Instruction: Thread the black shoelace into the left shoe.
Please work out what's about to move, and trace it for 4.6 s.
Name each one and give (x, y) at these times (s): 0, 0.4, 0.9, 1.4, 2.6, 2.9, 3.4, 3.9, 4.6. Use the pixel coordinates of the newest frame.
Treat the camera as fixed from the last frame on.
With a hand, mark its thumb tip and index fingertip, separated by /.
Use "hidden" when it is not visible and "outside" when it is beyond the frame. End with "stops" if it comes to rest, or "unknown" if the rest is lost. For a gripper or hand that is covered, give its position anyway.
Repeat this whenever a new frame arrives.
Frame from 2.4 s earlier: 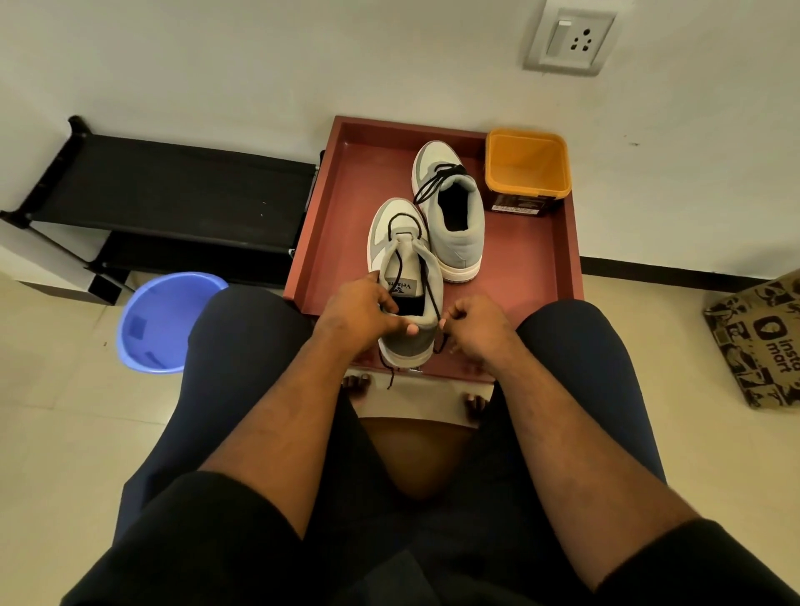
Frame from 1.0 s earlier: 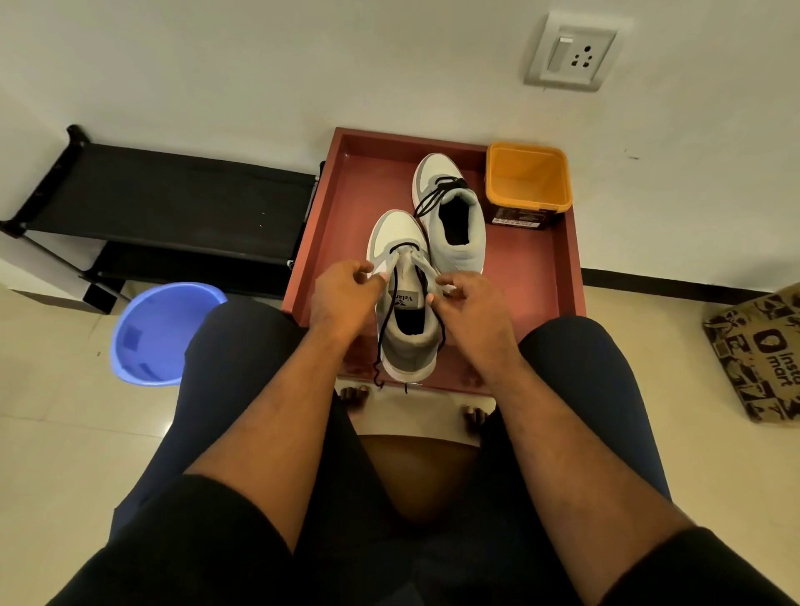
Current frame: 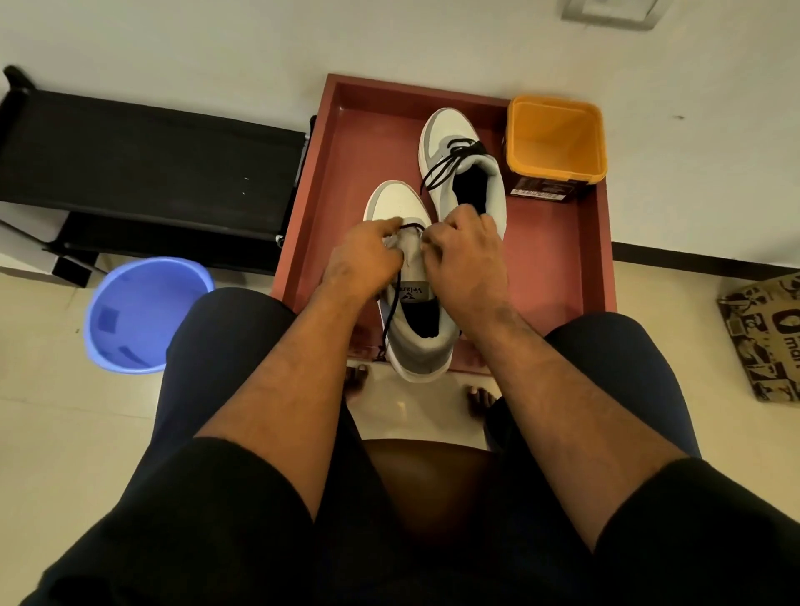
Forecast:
white and grey left sneaker: (409, 282) (404, 275) (416, 284) (416, 284) (416, 284) (416, 284) (414, 283) (409, 300) (403, 304)
black shoelace: (398, 277) (388, 307) (431, 253) (457, 247) (437, 247) (442, 248) (408, 266) (416, 267) (421, 273)
left hand: (399, 248)/(400, 216) (392, 246)/(393, 254) (429, 252)/(436, 215) (433, 231)/(439, 239) (414, 254)/(413, 248) (435, 256)/(431, 211) (404, 221)/(411, 226) (411, 253)/(416, 259) (416, 256)/(415, 259)
right hand: (428, 236)/(429, 235) (395, 259)/(409, 259) (445, 236)/(443, 237) (479, 246)/(473, 239) (463, 243)/(466, 246) (454, 223)/(467, 261) (413, 249)/(422, 256) (426, 254)/(413, 260) (421, 256)/(410, 264)

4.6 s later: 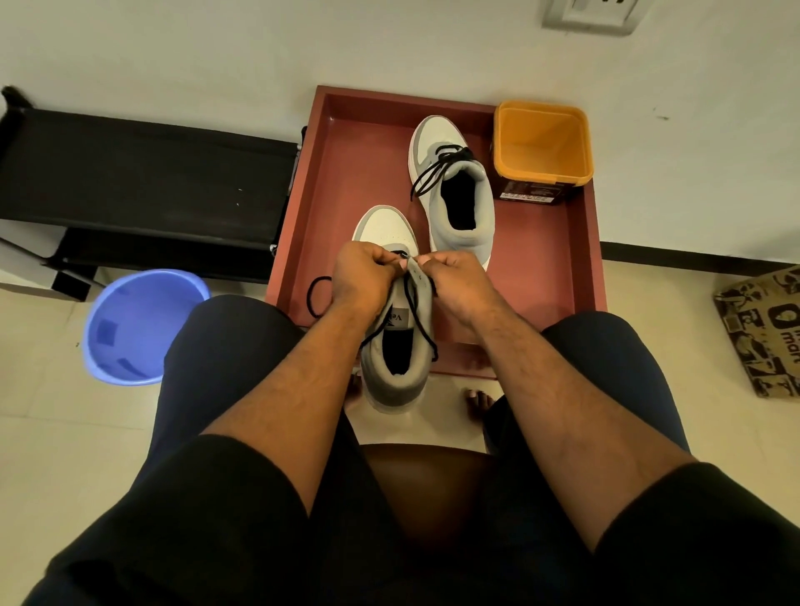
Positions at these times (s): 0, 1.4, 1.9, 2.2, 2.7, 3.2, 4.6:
white and grey left sneaker: (395, 309) (392, 307) (393, 306) (395, 306) (393, 305) (391, 303) (392, 328)
black shoelace: (408, 277) (434, 262) (431, 250) (448, 251) (423, 258) (423, 265) (435, 275)
left hand: (406, 261)/(405, 264) (409, 265)/(424, 243) (390, 271)/(404, 232) (398, 261)/(407, 230) (372, 258)/(386, 236) (377, 263)/(385, 259) (378, 301)/(372, 306)
right hand: (411, 261)/(400, 269) (535, 181)/(533, 176) (457, 233)/(446, 229) (594, 176)/(635, 157) (452, 252)/(443, 256) (417, 306)/(432, 299) (536, 244)/(522, 267)

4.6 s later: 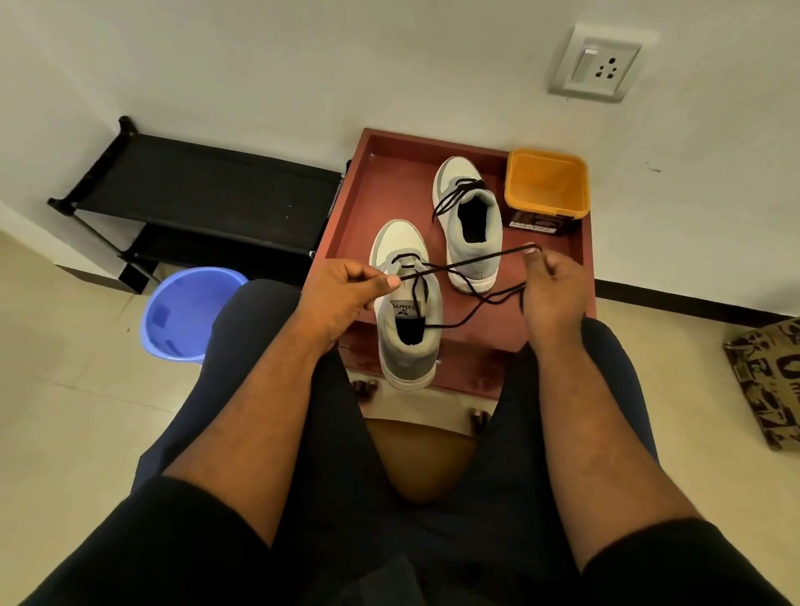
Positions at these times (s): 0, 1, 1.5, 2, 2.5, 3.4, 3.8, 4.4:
white and grey left sneaker: (406, 304) (407, 295) (409, 302) (410, 303) (412, 306) (384, 285) (406, 299) (426, 313)
black shoelace: (444, 266) (422, 263) (415, 267) (420, 274) (413, 272) (378, 258) (408, 280) (424, 281)
left hand: (397, 280)/(392, 285) (402, 252)/(387, 264) (399, 281)/(414, 274) (394, 283)/(410, 273) (394, 270)/(401, 273) (320, 190)/(321, 180) (388, 273)/(388, 274) (403, 283)/(405, 274)
right hand: (528, 251)/(515, 267) (440, 259)/(434, 259) (417, 262)/(417, 267) (410, 268)/(407, 278) (411, 266)/(409, 267) (410, 277)/(403, 259) (439, 294)/(424, 290) (459, 314)/(447, 307)

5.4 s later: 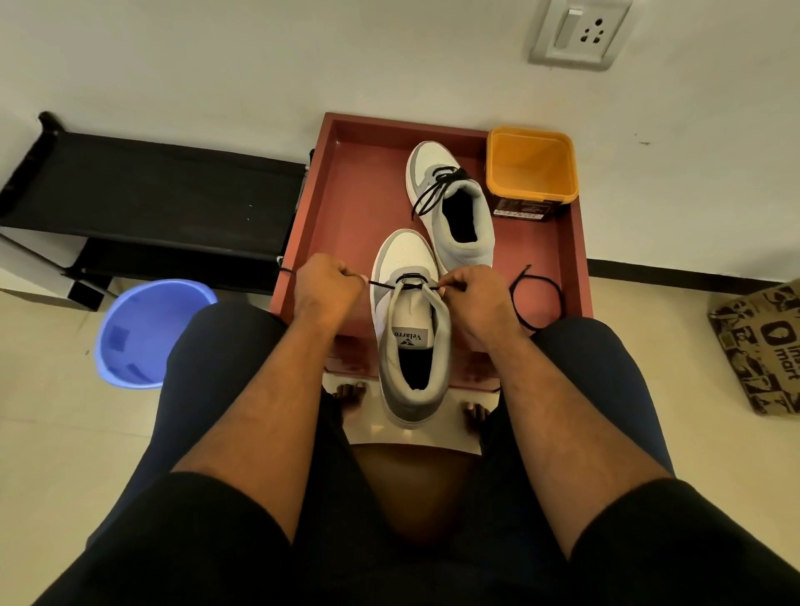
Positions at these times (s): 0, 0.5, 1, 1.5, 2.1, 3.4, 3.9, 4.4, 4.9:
black shoelace: (400, 286) (412, 283) (374, 260) (405, 264) (402, 269) (522, 280) (519, 278) (426, 280) (433, 281)
left hand: (363, 275)/(355, 289) (379, 256)/(390, 246) (328, 222)/(328, 213) (347, 243)/(350, 255) (350, 259)/(360, 244) (422, 287)/(425, 285) (419, 283)/(423, 286) (416, 286)/(425, 257) (413, 278)/(428, 266)
right hand: (444, 288)/(437, 284) (450, 271)/(445, 265) (397, 291)/(390, 291) (442, 277)/(440, 279) (436, 279)/(435, 276) (431, 293)/(423, 291) (432, 286)/(421, 288) (441, 276)/(433, 277) (446, 283)/(436, 281)

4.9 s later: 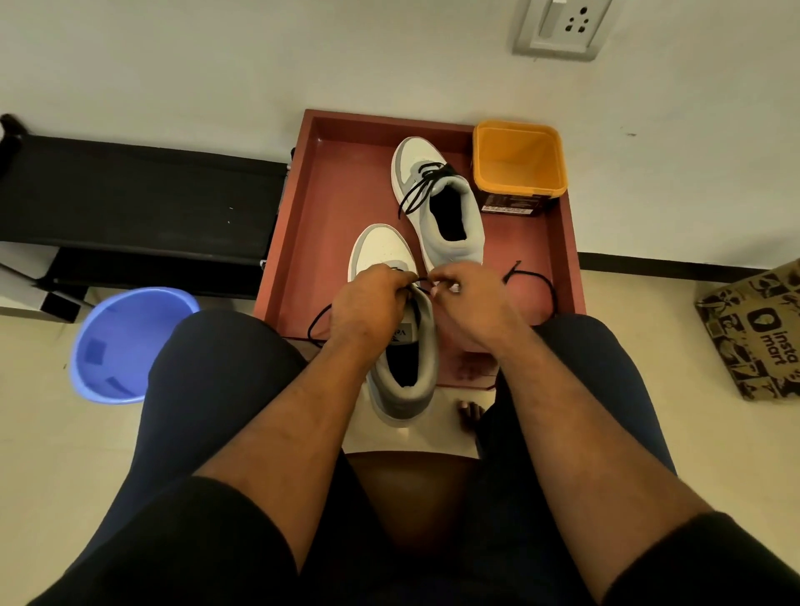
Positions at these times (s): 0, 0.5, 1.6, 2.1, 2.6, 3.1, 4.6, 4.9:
black shoelace: (422, 281) (441, 284) (422, 280) (433, 287) (451, 302) (443, 287) (393, 280) (392, 279)
left hand: (401, 279)/(416, 266) (400, 283)/(414, 268) (403, 280)/(410, 265) (398, 285)/(400, 260) (395, 284)/(380, 250) (370, 302)/(377, 287) (364, 313)/(384, 297) (369, 297)/(381, 293)
right hand: (436, 284)/(425, 282) (501, 231)/(503, 230) (426, 289)/(418, 291) (471, 300)/(463, 290) (506, 274)/(521, 266) (523, 235)/(517, 216) (389, 290)/(391, 306) (386, 293)/(384, 311)

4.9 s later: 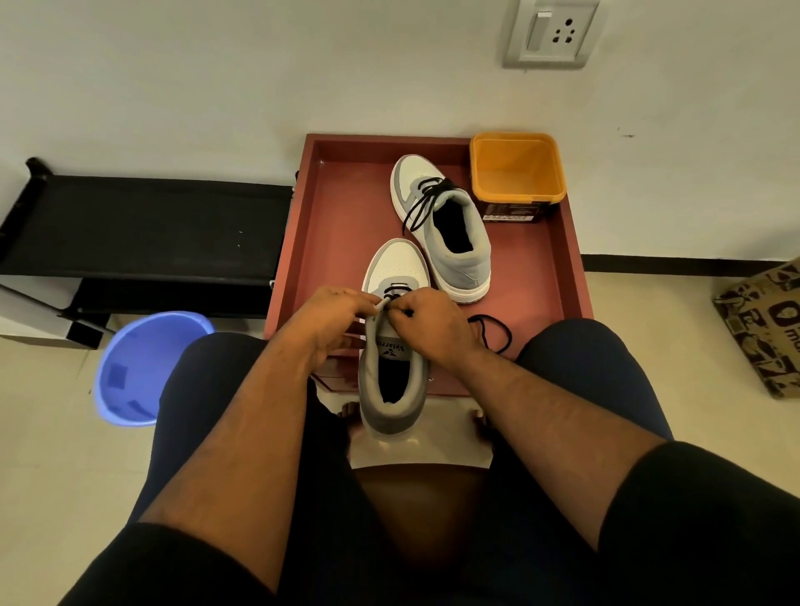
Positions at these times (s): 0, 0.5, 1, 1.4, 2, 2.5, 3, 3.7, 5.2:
black shoelace: (396, 294) (372, 297) (377, 301) (392, 298) (354, 299) (369, 299) (386, 298) (385, 294) (391, 276)
left hand: (374, 312)/(386, 307) (323, 290)/(327, 270) (297, 265)/(294, 247) (356, 287)/(364, 293) (230, 233)/(189, 212) (307, 265)/(317, 275) (359, 301)/(364, 313) (355, 297)/(365, 301) (345, 246)/(351, 255)
right hand: (391, 307)/(390, 324) (393, 308)/(386, 304) (410, 283)/(407, 259) (425, 280)/(418, 271) (405, 311)/(420, 309) (406, 312)/(410, 262) (414, 305)/(411, 301) (421, 305)/(413, 301) (425, 274)/(416, 288)

